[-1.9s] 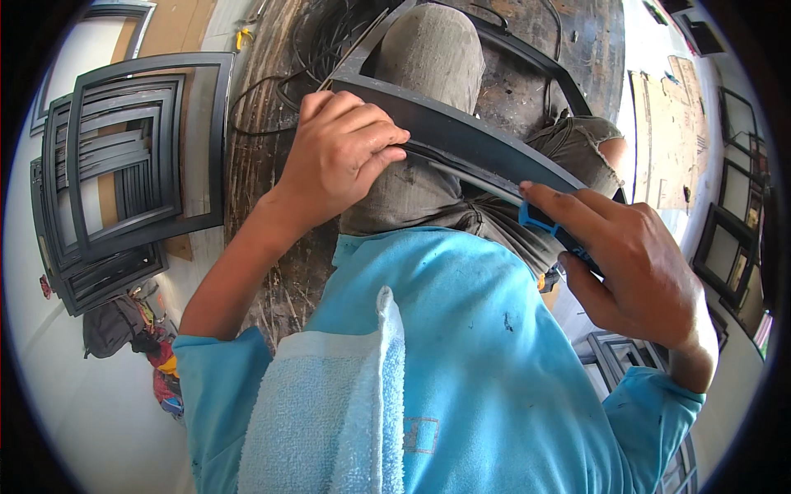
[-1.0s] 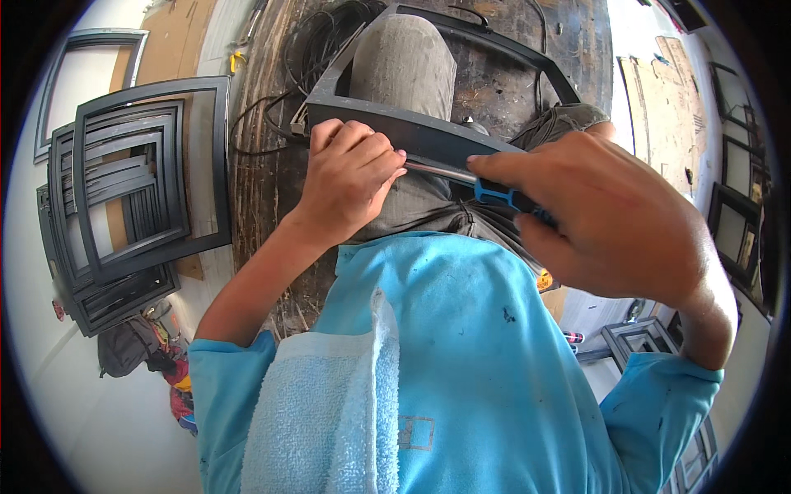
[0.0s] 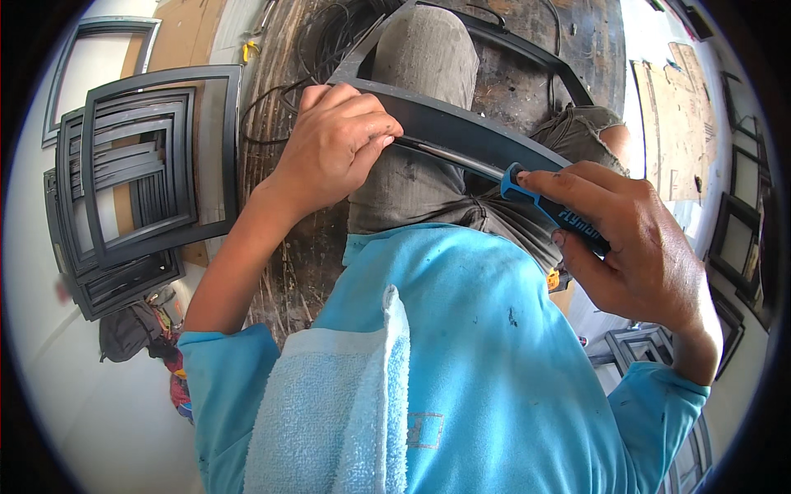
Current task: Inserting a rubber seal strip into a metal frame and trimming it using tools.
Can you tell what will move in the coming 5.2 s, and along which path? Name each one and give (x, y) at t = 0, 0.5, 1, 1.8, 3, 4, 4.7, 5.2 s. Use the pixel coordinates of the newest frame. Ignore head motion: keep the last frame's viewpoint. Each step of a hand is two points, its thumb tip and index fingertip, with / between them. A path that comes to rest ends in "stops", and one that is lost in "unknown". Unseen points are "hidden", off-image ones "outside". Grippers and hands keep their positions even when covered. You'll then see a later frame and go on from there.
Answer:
dark grey metal frame: (467, 133) (456, 130) (474, 143) (463, 139) (455, 138) (398, 112) (409, 120) (463, 139)
blue and black screwdriver: (513, 182) (474, 175) (586, 145) (520, 48) (457, 61) (434, 99) (456, 58) (480, 40)
black rubber seal strip: (408, 143) (411, 145) (346, 135) (398, 142) stops
left hand: (385, 136)/(392, 133) (395, 157)/(400, 143) (441, 173)/(439, 169) (356, 143)/(375, 132) (379, 149)/(375, 134) (364, 142)/(375, 129) (368, 146)/(369, 136) (365, 142)/(374, 131)
right hand: (579, 236)/(531, 175) (553, 226)/(509, 188) (646, 199)/(636, 109) (475, 73)/(473, 36) (439, 75)/(431, 58) (419, 118)/(421, 90) (433, 85)/(428, 69) (447, 62)/(442, 36)

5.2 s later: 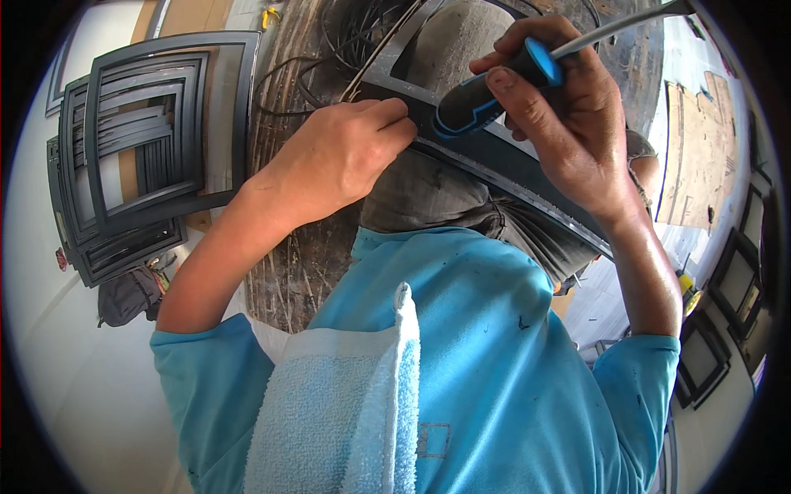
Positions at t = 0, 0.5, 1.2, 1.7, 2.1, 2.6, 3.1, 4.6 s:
dark grey metal frame: (494, 154) (479, 149) (490, 152) (493, 143) (490, 143) (489, 148) (495, 146) (479, 136)
blue and black screwdriver: (539, 62) (528, 62) (516, 71) (531, 219) (529, 204) (577, 209) (572, 205) (506, 207)
black rubber seal strip: (421, 146) (412, 143) (416, 143) (439, 151) (434, 148) (437, 154) (455, 161) (417, 144)
left hand: (389, 143)/(401, 132) (388, 144)/(394, 133) (399, 150)/(394, 136) (424, 157)/(425, 139) (424, 154)/(421, 142) (422, 154)/(421, 148) (435, 164)/(436, 153) (397, 146)/(401, 132)
right hand: (498, 80)/(496, 46) (489, 81)/(494, 52) (486, 105)/(490, 59) (548, 237)/(517, 188) (547, 241)/(512, 192) (601, 230)/(563, 177) (620, 254)/(581, 185) (560, 244)/(524, 182)

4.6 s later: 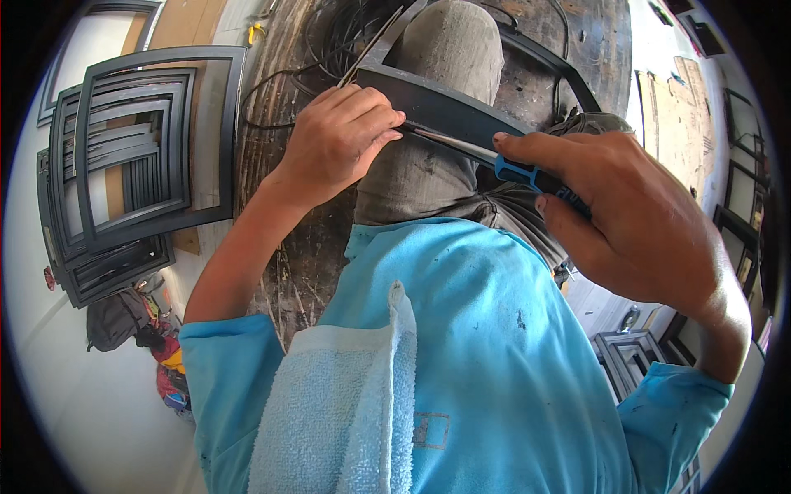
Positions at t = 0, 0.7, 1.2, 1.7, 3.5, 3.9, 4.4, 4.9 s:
dark grey metal frame: (470, 120) (483, 135) (480, 125) (475, 125) (453, 111) (415, 95) (468, 130) (454, 113)
blue and black screwdriver: (507, 167) (575, 160) (535, 167) (509, 161) (488, 146) (451, 141) (571, 164) (495, 141)
black rubber seal strip: (412, 131) (435, 144) (415, 131) (400, 127) (395, 126) (394, 120) (423, 141) (389, 125)
left hand: (392, 135)/(397, 119) (411, 149)/(412, 145) (398, 132)/(402, 122) (378, 119)/(384, 117) (375, 121)/(381, 114) (377, 131)/(382, 118) (407, 142)/(405, 136) (369, 129)/(379, 110)
right hand: (562, 197)/(521, 142) (624, 195)/(595, 138) (609, 225)/(560, 156) (586, 210)/(538, 159) (561, 182)/(522, 128) (513, 166)/(465, 118) (636, 208)/(606, 152) (564, 172)/(525, 121)

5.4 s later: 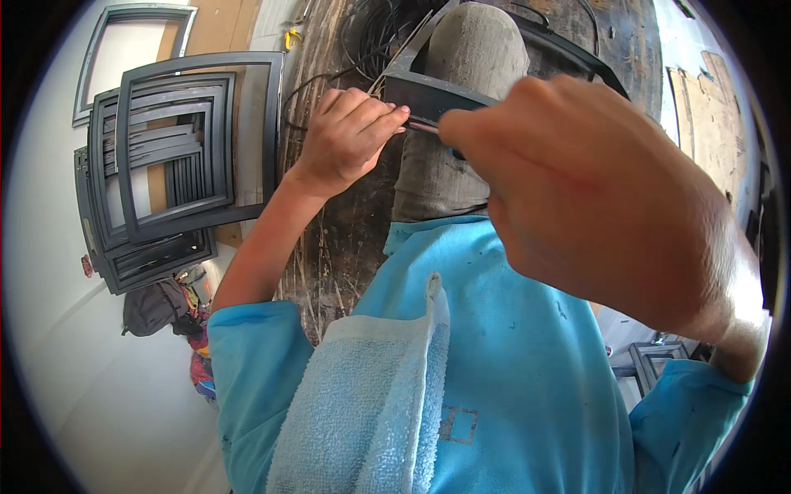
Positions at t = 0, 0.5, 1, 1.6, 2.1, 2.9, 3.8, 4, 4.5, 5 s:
dark grey metal frame: (445, 99) (513, 137) (525, 137) (531, 135) (627, 54) (675, 188) (624, 188) (623, 190) (645, 198) (636, 216)
blue and black screwdriver: (439, 132) (576, 127) (622, 111) (626, 216) (670, 156) (731, 245) (686, 266) (683, 249) (700, 265) (691, 291)
black rubber seal strip: (415, 121) (429, 133) (441, 135) (392, 106) outside (639, 196) (453, 80) (450, 76) (550, 167) (575, 194)
left hand: (397, 128)/(408, 113) (411, 135)/(414, 129) (430, 144)/(429, 111) (374, 106)/(385, 71) outside (605, 194)/(633, 167) (433, 69)/(465, 50) (436, 72)/(459, 49) (542, 170)/(568, 148) (552, 195)/(579, 171)
right hand: (516, 162)/(464, 131) (657, 179)/(607, 109) (653, 176)/(646, 114) (635, 228)/(647, 176) (675, 182)/(685, 138) (732, 244)/(738, 209) (680, 261)/(675, 252) (674, 247)/(670, 235) (715, 261)/(715, 256) (705, 284)/(702, 282)

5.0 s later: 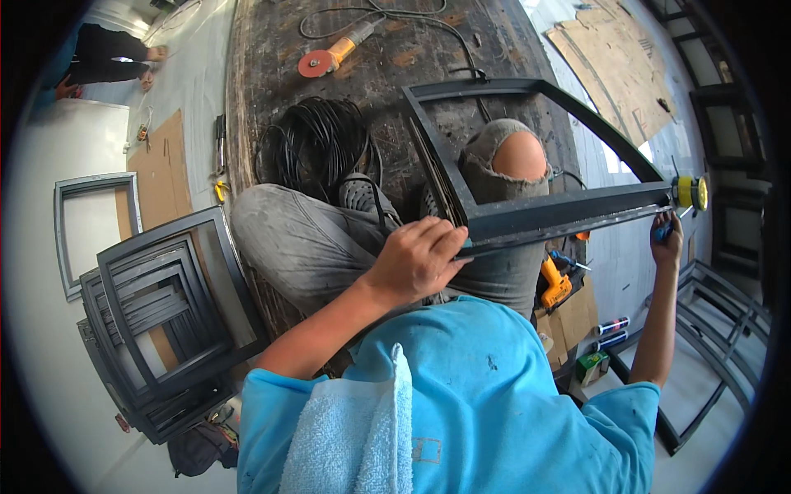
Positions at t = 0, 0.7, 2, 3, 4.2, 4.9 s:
dark grey metal frame: (562, 212) (564, 214) (531, 213) (567, 212) (513, 219) (559, 214)
blue and black screwdriver: (662, 227) (628, 236) (564, 260) (597, 267) (538, 269) (625, 245)
black rubber seal strip: (473, 251) (484, 251) (480, 240) (515, 241) (481, 249) (513, 243)
left hand: (456, 260)/(464, 232) (467, 263)/(471, 246) (467, 245)/(471, 239) (488, 257)/(500, 254) (467, 260)/(473, 253) (477, 269)/(496, 252)
right hand: (673, 210)/(669, 211) (652, 277)/(645, 222) (608, 261)/(587, 245) (638, 274)/(618, 256) (605, 262)/(573, 244) (658, 267)/(647, 229)

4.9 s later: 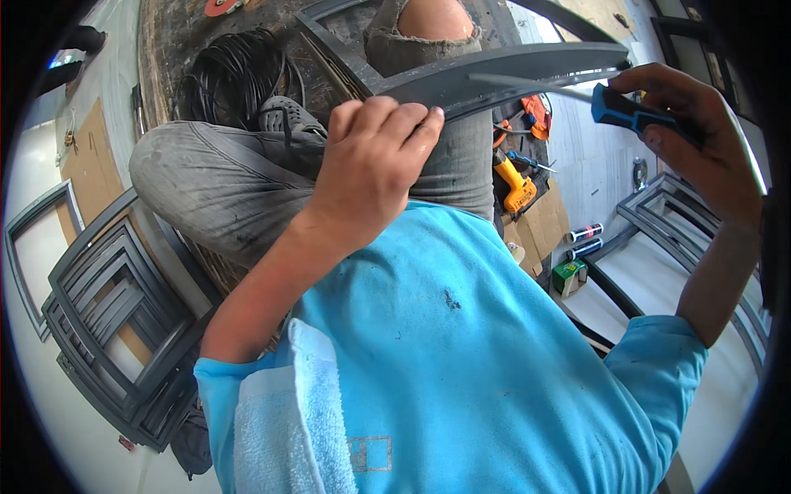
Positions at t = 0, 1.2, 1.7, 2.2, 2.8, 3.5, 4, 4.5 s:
dark grey metal frame: (507, 72) (516, 65) (515, 68) (516, 69) (541, 61) (499, 80) (492, 88) (513, 75)
blue and black screwdriver: (603, 104) (424, 115) (396, 125) (401, 122) (490, 92) (545, 97) (559, 110) (583, 73)
black rubber seal strip: (452, 114) (380, 133) (389, 145) (397, 140) (459, 112) (525, 105) (429, 128) (404, 163)
left hand: (412, 153)/(432, 126) (353, 123)/(359, 103) (373, 142)/(372, 133) (382, 145)/(380, 137) (433, 121)/(431, 114) (494, 115)/(493, 111) (409, 130)/(405, 91) (403, 181)/(381, 87)
right hand: (651, 134)/(629, 82) (456, 134)/(450, 113) (426, 141)/(429, 113) (431, 142)/(433, 115) (502, 113)/(502, 95) (551, 114)/(545, 91) (555, 117)/(556, 89) (572, 78)/(576, 54)

